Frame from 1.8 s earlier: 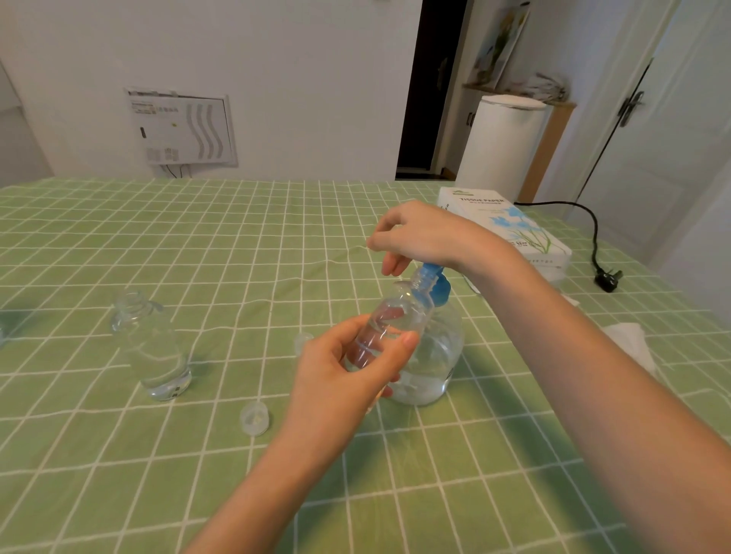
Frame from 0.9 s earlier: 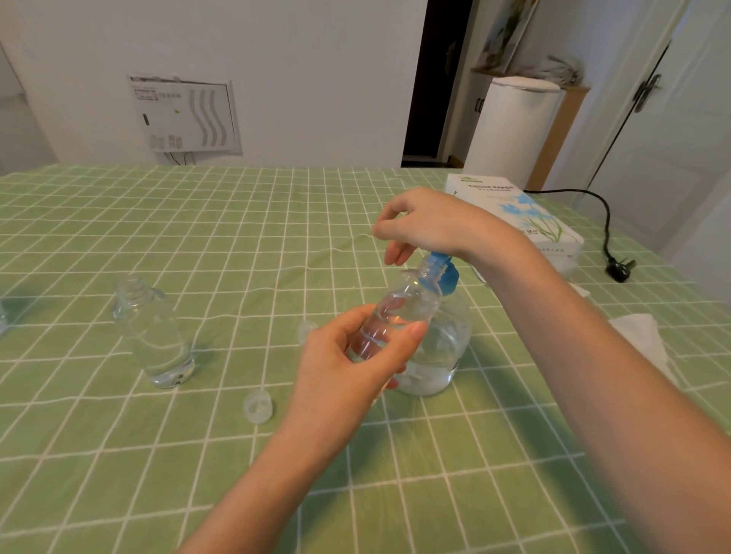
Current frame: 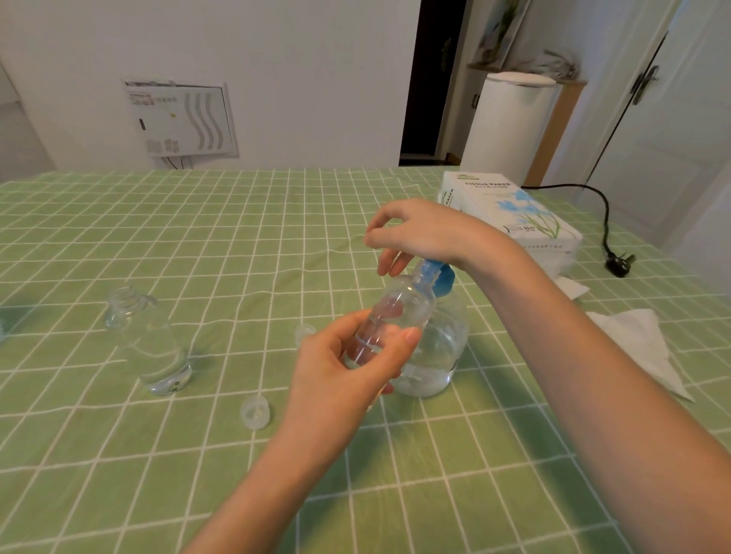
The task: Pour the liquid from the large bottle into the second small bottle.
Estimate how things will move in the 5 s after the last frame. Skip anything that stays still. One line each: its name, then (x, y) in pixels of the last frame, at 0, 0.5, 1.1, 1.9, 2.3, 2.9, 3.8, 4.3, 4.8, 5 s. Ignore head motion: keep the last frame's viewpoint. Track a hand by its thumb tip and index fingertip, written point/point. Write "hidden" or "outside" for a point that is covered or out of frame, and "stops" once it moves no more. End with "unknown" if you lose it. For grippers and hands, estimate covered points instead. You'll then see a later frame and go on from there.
right hand: (362, 238)/(361, 238) (365, 225)/(368, 228) (368, 222)/(371, 228) (368, 219)/(367, 223) (369, 235)/(364, 239) (370, 235)/(368, 242) (370, 230)/(366, 237) (377, 234)/(382, 235) (372, 225)/(368, 234) (372, 235)/(364, 237)

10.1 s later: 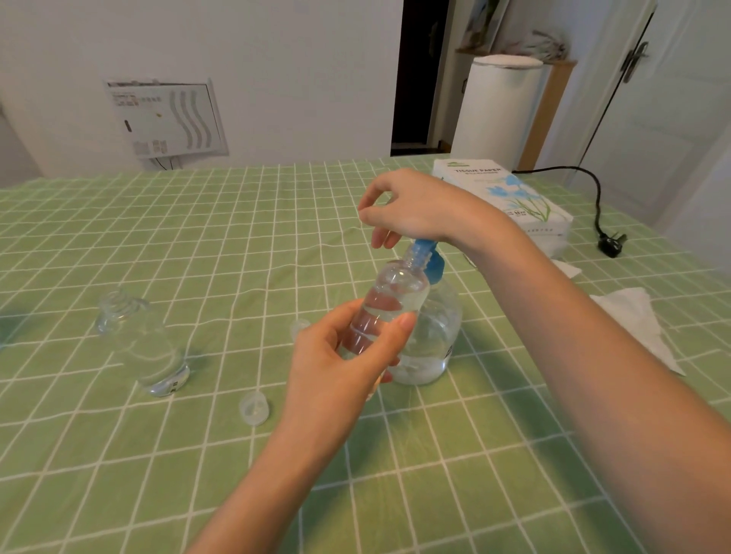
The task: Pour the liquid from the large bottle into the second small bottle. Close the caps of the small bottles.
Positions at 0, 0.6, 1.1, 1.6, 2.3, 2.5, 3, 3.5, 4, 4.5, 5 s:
small clear plastic bottle: (386, 307) (385, 310) (385, 312) (385, 308) (384, 310) (382, 312) (383, 310) (381, 309) (370, 307) (261, 392) (91, 509)
left hand: (416, 320)/(416, 305) (418, 321)/(418, 308) (419, 323)/(418, 308) (418, 321)/(418, 308) (417, 322)/(416, 308) (415, 323)/(415, 312) (414, 322)/(412, 310) (416, 327)/(404, 292) (399, 328)/(380, 287) (293, 423)/(292, 350) outside/(141, 455)
right hand: (364, 214)/(354, 217) (363, 222)/(356, 223) (365, 231)/(355, 231) (359, 222)/(355, 224) (359, 227)/(357, 228) (359, 230)/(355, 230) (361, 229)/(357, 228) (364, 211)/(360, 219) (365, 192)/(355, 203) (338, 151)/(321, 160) (235, 430)/(245, 371)

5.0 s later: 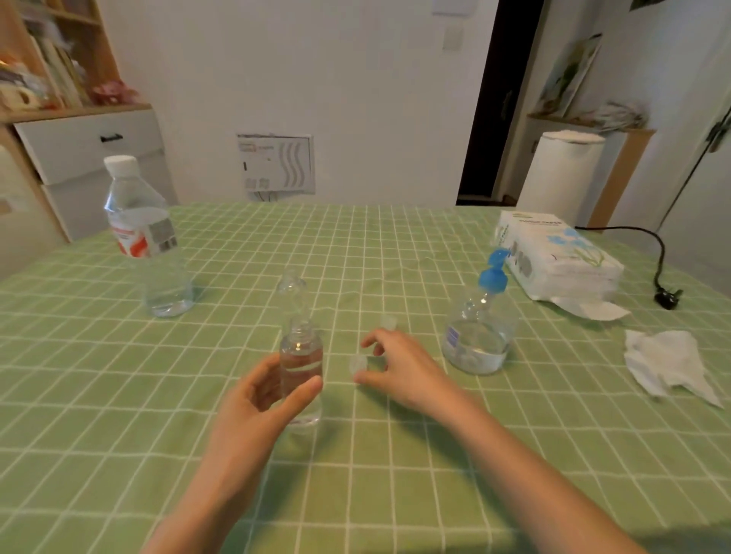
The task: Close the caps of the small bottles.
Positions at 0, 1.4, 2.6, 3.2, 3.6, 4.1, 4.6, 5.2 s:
small clear plastic bottle: (302, 372) (316, 381) (325, 379) (330, 383) (330, 385) (331, 387) (331, 384) (341, 371)
small translucent bottle cap: (359, 364) (342, 325) (345, 324) (355, 330) (355, 331) (354, 331) (354, 329) (355, 319)
left hand: (323, 395)/(318, 357) (351, 398)/(350, 356) (355, 395)/(351, 353) (360, 396)/(355, 354) (361, 398)/(355, 353) (365, 399)/(363, 357) (363, 396)/(362, 355) (371, 377)/(346, 344)
right hand: (349, 374)/(355, 340) (343, 333)/(319, 308) (330, 329)/(326, 301) (332, 341)/(351, 328) (332, 342)/(354, 331) (331, 345)/(339, 317) (343, 345)/(330, 314) (337, 329)/(344, 312)

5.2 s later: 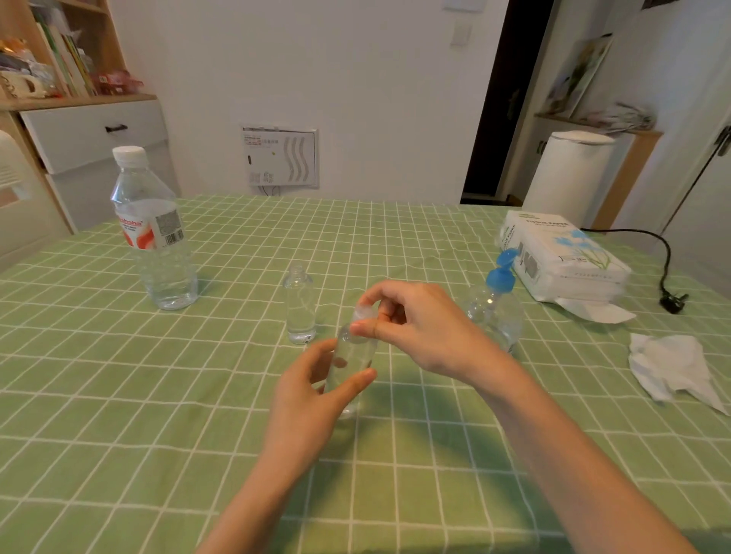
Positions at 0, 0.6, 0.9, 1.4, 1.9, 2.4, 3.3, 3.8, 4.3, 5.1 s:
small clear plastic bottle: (349, 367) (342, 335) stops
small clear plastic bottle: (299, 305) (299, 305) (299, 305) (299, 305) (296, 310) (307, 416) (329, 420) (323, 412) (326, 415) (331, 413)
small translucent bottle cap: (363, 315) (342, 298) stops
small translucent bottle cap: hidden (394, 323) (392, 321) (392, 332) (389, 340) (361, 349) (355, 355) (350, 349) (353, 353) (356, 355)
left hand: (376, 374)/(351, 340) (364, 346)/(345, 318) (362, 364)/(341, 326) (313, 318)/(278, 294) (318, 318)/(304, 301) (338, 437)/(331, 394) (358, 441)/(349, 383) (355, 431)/(346, 381) (358, 435)/(349, 384) (363, 437)/(350, 382)
right hand: (344, 325)/(351, 308) (386, 334)/(412, 313) (382, 326)/(399, 312) (381, 334)/(389, 328) (378, 342)/(382, 337) (348, 364)/(357, 337) (330, 368)/(350, 356) (329, 364)/(341, 346) (332, 366)/(350, 354) (325, 368)/(353, 354)

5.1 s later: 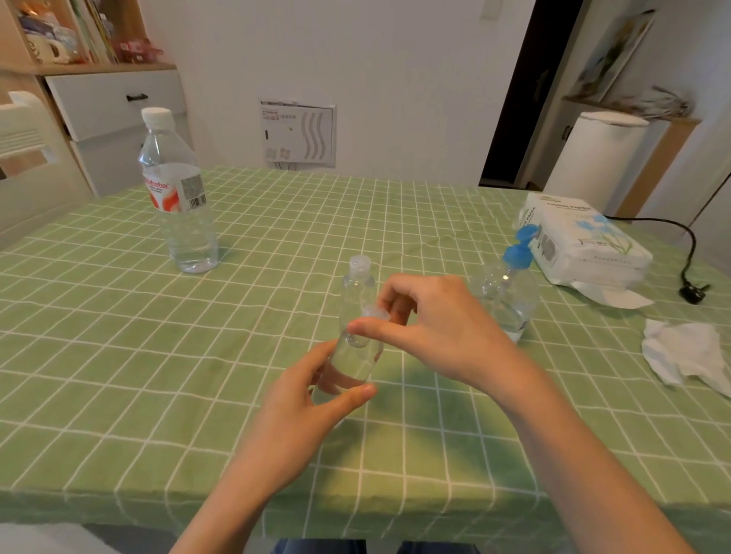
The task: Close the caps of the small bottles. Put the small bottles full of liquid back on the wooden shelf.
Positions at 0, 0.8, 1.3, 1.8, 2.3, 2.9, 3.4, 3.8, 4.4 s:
small clear plastic bottle: (358, 297) (358, 297) (358, 297) (349, 280) (366, 207) (483, 349) (388, 332) (200, 331) outside
small clear plastic bottle: (352, 359) (340, 351) (308, 318) (306, 295) (280, 253) (244, 374) (139, 393) outside hidden
small translucent bottle cap: (360, 266) (360, 266) (360, 266) (359, 261) (378, 198) (492, 303) (388, 290) (225, 288) outside
small translucent bottle cap: (373, 316) (361, 306) (310, 272) (305, 257) (265, 214) (238, 316) (120, 324) outside hidden
left hand: (377, 392)/(366, 344) (372, 375)/(356, 344) (332, 332)/(329, 306) (329, 302)/(323, 289) (295, 254)/(300, 252) (251, 356)/(277, 363) (144, 322)/(188, 395) outside unknown
right hand: (344, 325)/(369, 316) (351, 311)/(345, 287) (351, 313)/(374, 266) (337, 312)/(344, 290) (353, 262)/(361, 245) (464, 391)/(456, 366) (373, 382)/(367, 359) (214, 394)/(222, 362) outside

